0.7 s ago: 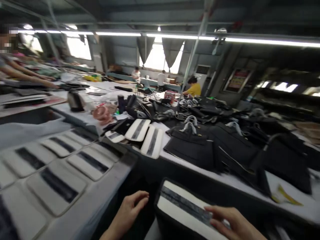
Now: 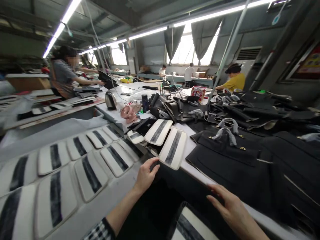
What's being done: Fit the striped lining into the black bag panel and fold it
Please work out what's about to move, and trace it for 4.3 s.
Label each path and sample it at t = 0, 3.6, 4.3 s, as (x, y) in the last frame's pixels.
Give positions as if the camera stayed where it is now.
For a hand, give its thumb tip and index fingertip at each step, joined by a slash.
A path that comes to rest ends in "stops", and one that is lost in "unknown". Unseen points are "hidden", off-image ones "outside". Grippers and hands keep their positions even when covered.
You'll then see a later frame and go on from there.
black bag with white striped bottom lining: (193, 228) (191, 239) hidden
left hand: (158, 164)/(159, 158) (186, 224)/(184, 207) (194, 213)/(190, 208)

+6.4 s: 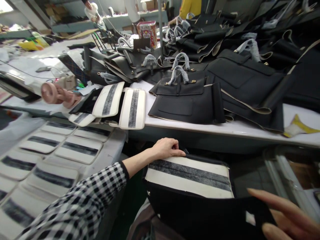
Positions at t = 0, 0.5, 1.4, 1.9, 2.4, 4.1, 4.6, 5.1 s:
black bag base panel with four studs: hidden (201, 198) (192, 177) (189, 176) (185, 176) hidden (189, 177) (187, 178)
black bag with white striped bottom lining: (189, 177) (187, 161) hidden hidden hidden hidden hidden hidden
left hand: (185, 154)/(177, 151) (149, 164)/(151, 167) (155, 149)/(154, 148) (153, 149)/(154, 148) (156, 151)/(153, 149) unknown

